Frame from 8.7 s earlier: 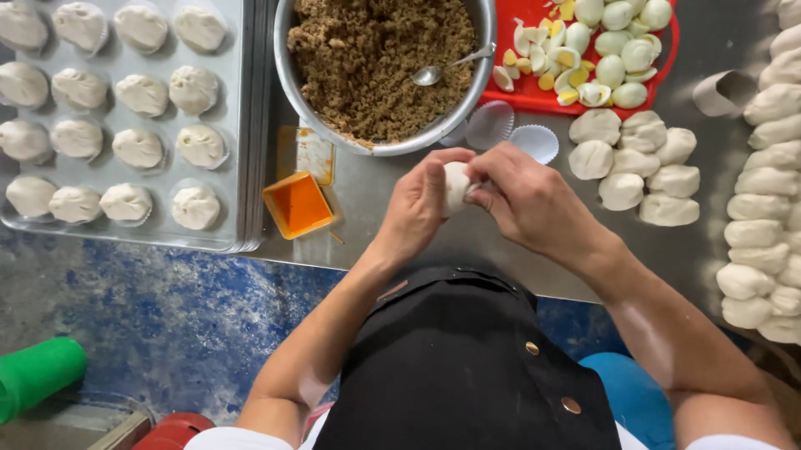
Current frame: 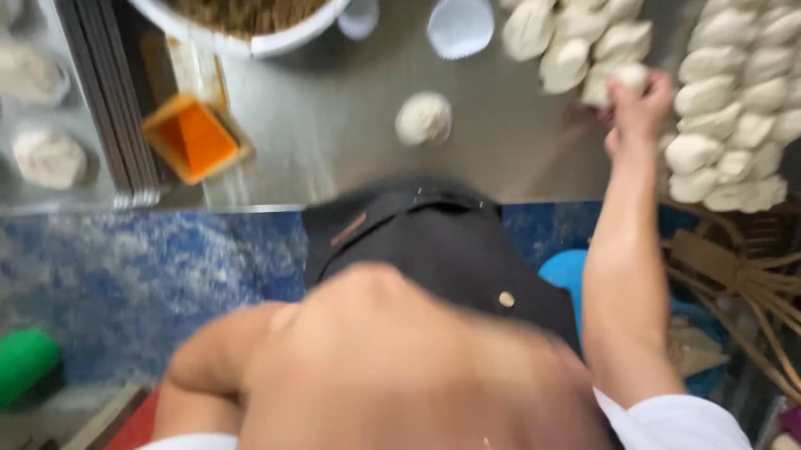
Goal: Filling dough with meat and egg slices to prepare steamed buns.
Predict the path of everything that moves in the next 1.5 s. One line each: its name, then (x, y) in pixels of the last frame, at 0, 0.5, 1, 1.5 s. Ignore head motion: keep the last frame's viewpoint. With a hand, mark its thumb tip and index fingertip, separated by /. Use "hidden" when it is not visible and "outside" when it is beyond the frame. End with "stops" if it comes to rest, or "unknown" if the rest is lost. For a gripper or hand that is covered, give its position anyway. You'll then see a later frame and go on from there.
piece of white dough: (617, 82) (434, 197) (280, 172) (189, 145)
left hand: (564, 193)/(627, 129) (402, 107)/(465, 92) (215, 65)/(331, 19) (111, 66)/(234, 66)
right hand: (610, 77)/(635, 66) (451, 183)/(462, 169) (170, 88)/(362, 7) (211, 141)/(227, 124)

